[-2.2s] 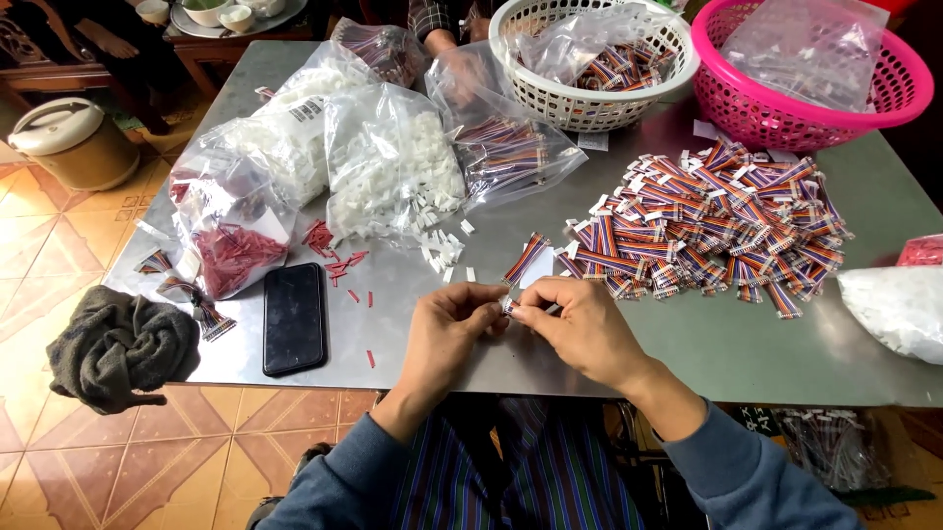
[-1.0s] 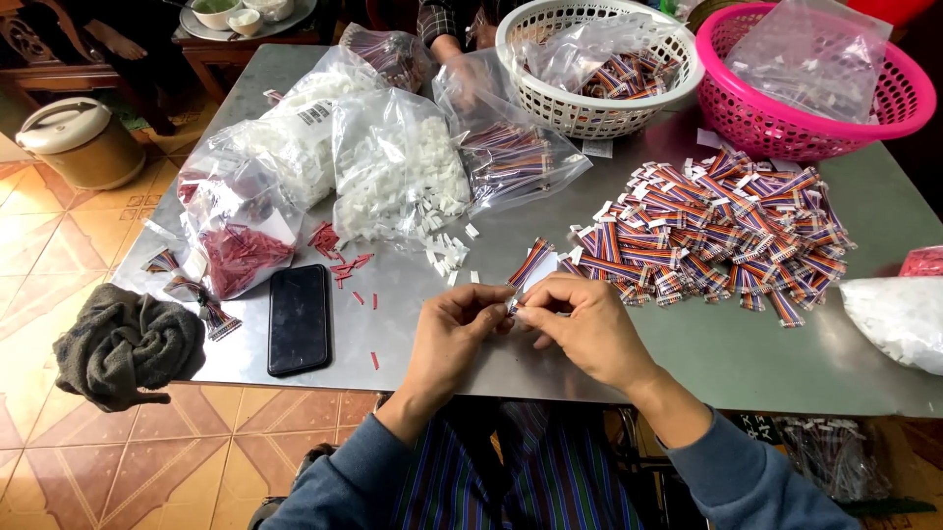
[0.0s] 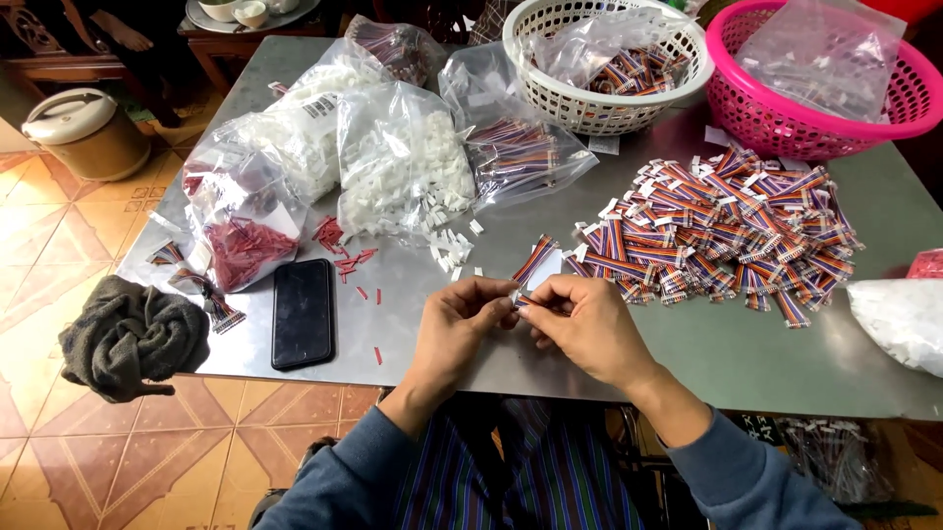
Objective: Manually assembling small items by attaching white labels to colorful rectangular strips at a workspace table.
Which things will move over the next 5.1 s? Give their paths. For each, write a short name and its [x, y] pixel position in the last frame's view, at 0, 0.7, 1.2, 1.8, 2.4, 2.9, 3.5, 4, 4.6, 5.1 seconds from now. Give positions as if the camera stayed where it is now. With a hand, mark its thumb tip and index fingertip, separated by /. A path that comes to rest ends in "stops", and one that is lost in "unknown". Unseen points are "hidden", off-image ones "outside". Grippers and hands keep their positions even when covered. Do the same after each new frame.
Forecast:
striped ribbon cable with white connector: [522, 299] [520, 304] [520, 305] [514, 301] [517, 303] [514, 302] [509, 311] [511, 313] [519, 294] [592, 281]
left hand: [508, 303]/[514, 286] [513, 304]/[519, 289] [512, 302]/[518, 288] [502, 300]/[508, 287] [521, 290]/[528, 300] [505, 291]/[512, 308] [507, 288]/[512, 306] [509, 291]/[506, 313] [504, 283]/[506, 309] [523, 285]/[509, 282]
right hand: [517, 310]/[524, 317] [520, 305]/[521, 310] [522, 311]/[522, 315] [522, 305]/[519, 310] [516, 300]/[510, 317] [521, 299]/[516, 314] [510, 313]/[511, 318] [513, 308]/[515, 323] [520, 304]/[521, 314] [595, 295]/[597, 284]

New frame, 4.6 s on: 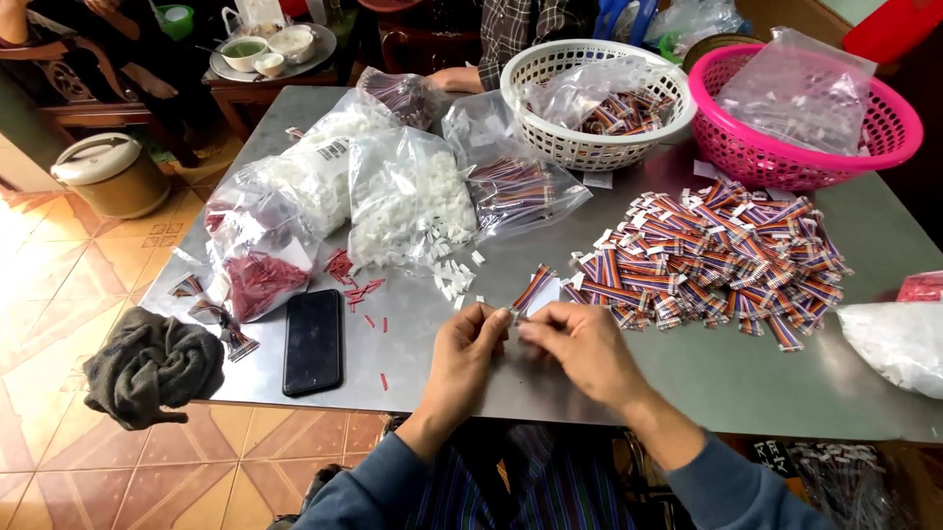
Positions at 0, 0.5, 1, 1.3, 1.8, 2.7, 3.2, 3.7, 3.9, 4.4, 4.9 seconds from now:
striped ribbon cable with white connector: [517, 319] [587, 306] hidden hidden hidden hidden hidden hidden hidden hidden hidden
striped ribbon cable: [532, 287] [532, 287] [537, 302] [569, 283] [538, 290] [540, 304] [544, 306] [544, 310] [549, 311] [550, 324] [538, 352]
left hand: [503, 309]/[506, 334] [522, 311]/[509, 308] [526, 314]/[520, 315] [531, 317]/[516, 288] [537, 323]/[535, 333] [543, 339]/[545, 345] [540, 336]/[539, 349] [541, 336]/[535, 354] [543, 338]/[541, 352] [548, 350]/[541, 364] [539, 322]/[534, 325]
right hand: [519, 329]/[520, 339] [592, 320]/[593, 310] [557, 307]/[542, 294] [559, 291]/[558, 280] [531, 320]/[530, 325] [523, 328]/[532, 328] [534, 327]/[547, 335] [535, 322]/[541, 325] [537, 322]/[549, 331] [541, 315]/[550, 325] [512, 341]/[521, 349]

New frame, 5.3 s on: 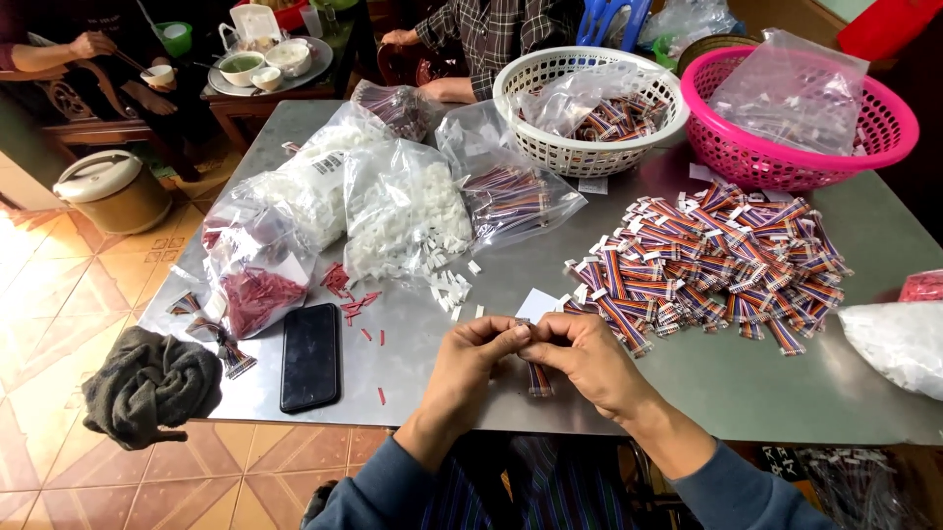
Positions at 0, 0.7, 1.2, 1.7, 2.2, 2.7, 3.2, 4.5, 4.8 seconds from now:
striped ribbon cable: [536, 368] [529, 340] [540, 318] [534, 321] [532, 322] [530, 323] [532, 325] [529, 336] [528, 334]
small white connector: hidden hidden hidden hidden [508, 312] [519, 319] [523, 324] [523, 333] [520, 331]
left hand: [533, 330]/[529, 335] [527, 329]/[516, 335] [518, 329]/[489, 310] [454, 318]/[447, 312] [512, 316]/[506, 310] [513, 318]/[518, 309] [519, 321]/[524, 313] [517, 338]/[520, 324] [514, 337]/[518, 321]
right hand: [515, 354]/[527, 363] [529, 350]/[535, 355] [543, 325]/[541, 330] [538, 326]/[542, 337] [538, 323]/[539, 337] [535, 326]/[540, 338] [538, 327]/[542, 339] [531, 339]/[534, 350] [526, 348]/[536, 355]

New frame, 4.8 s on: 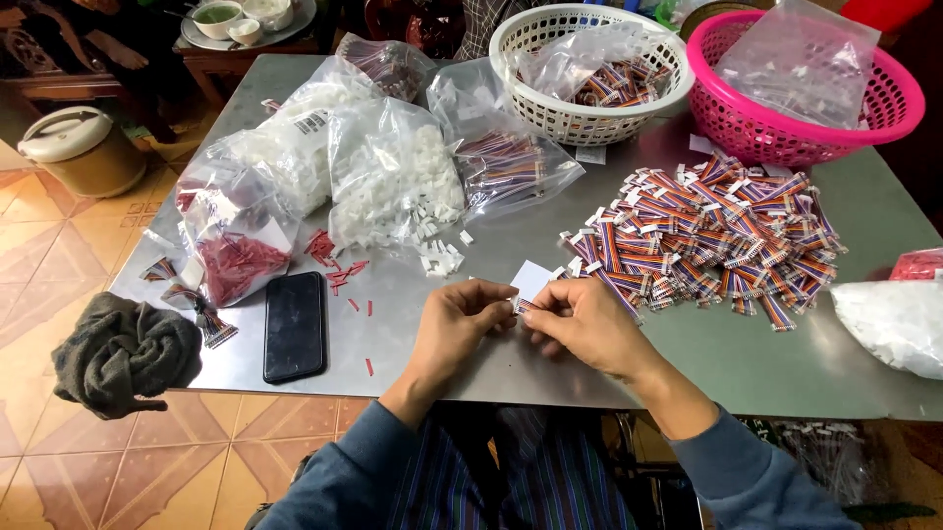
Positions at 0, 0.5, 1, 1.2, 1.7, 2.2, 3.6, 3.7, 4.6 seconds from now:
striped ribbon cable: [523, 306] [522, 307] [522, 306] [521, 307] [520, 302] [520, 309] [588, 289] [588, 289] hidden
clear plastic bag of ribbon cables: [498, 144] [498, 144] [498, 144] [498, 144] [498, 144] [498, 144] [498, 144] [498, 144] [498, 166]
left hand: [509, 309]/[512, 294] [510, 310]/[513, 296] [509, 310]/[514, 296] [510, 310]/[518, 298] [508, 305]/[513, 293] [519, 295]/[526, 310] [499, 294]/[495, 285] [500, 299]/[487, 290] [505, 300]/[495, 268]
right hand: [520, 321]/[530, 328] [523, 317]/[524, 323] [524, 312]/[523, 319] [525, 312]/[520, 316] [529, 305]/[524, 317] [520, 304]/[515, 325] [595, 260]/[603, 247] [592, 250]/[596, 232] [538, 204]/[547, 220]

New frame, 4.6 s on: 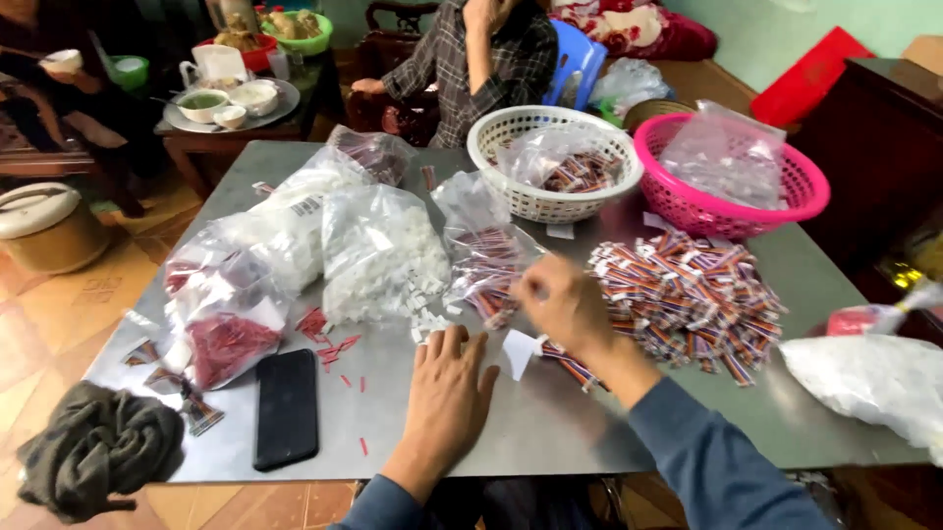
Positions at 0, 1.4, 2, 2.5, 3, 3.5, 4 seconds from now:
striped ribbon cable: hidden hidden hidden [505, 314] [547, 364] [505, 431] [532, 432]
left hand: [496, 369]/[485, 338] [497, 367]/[473, 331] [496, 368]/[484, 338] [486, 373]/[486, 375] [492, 409]/[509, 407] [523, 441]/[527, 463] [543, 466]/[540, 481]
right hand: [522, 279]/[531, 293] [477, 194]/[489, 211] [519, 164]/[520, 173] [514, 305]/[515, 311] [562, 371]/[572, 391] [542, 465]/[536, 464] [526, 467]/[530, 471]

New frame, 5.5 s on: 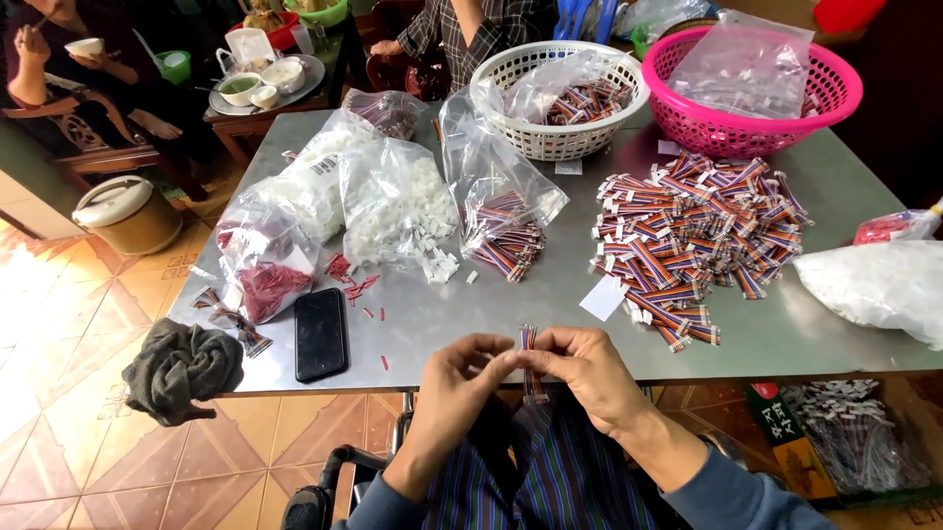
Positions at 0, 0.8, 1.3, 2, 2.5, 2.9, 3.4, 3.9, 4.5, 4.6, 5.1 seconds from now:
striped ribbon cable: [529, 364] [534, 381] [521, 352] [520, 347] [535, 327] [546, 315] [531, 325] [514, 332] [518, 331] [519, 331] [522, 339]
left hand: [519, 354]/[516, 351] [535, 350]/[524, 357] [518, 340]/[517, 349] [515, 336]/[506, 351] [528, 319]/[511, 311] [475, 286]/[471, 282] [490, 331]/[502, 330] [501, 323]/[506, 316] [504, 327]/[509, 320] [505, 328]/[510, 320] [511, 338]/[512, 324]
right hand: [515, 354]/[525, 366] [519, 368]/[521, 376] [522, 355]/[520, 362] [524, 351]/[533, 367] [535, 325]/[533, 336] [547, 319]/[549, 330] [533, 330]/[536, 344] [516, 332]/[516, 344] [517, 334]/[520, 345] [519, 334]/[521, 348] [523, 341]/[526, 355]

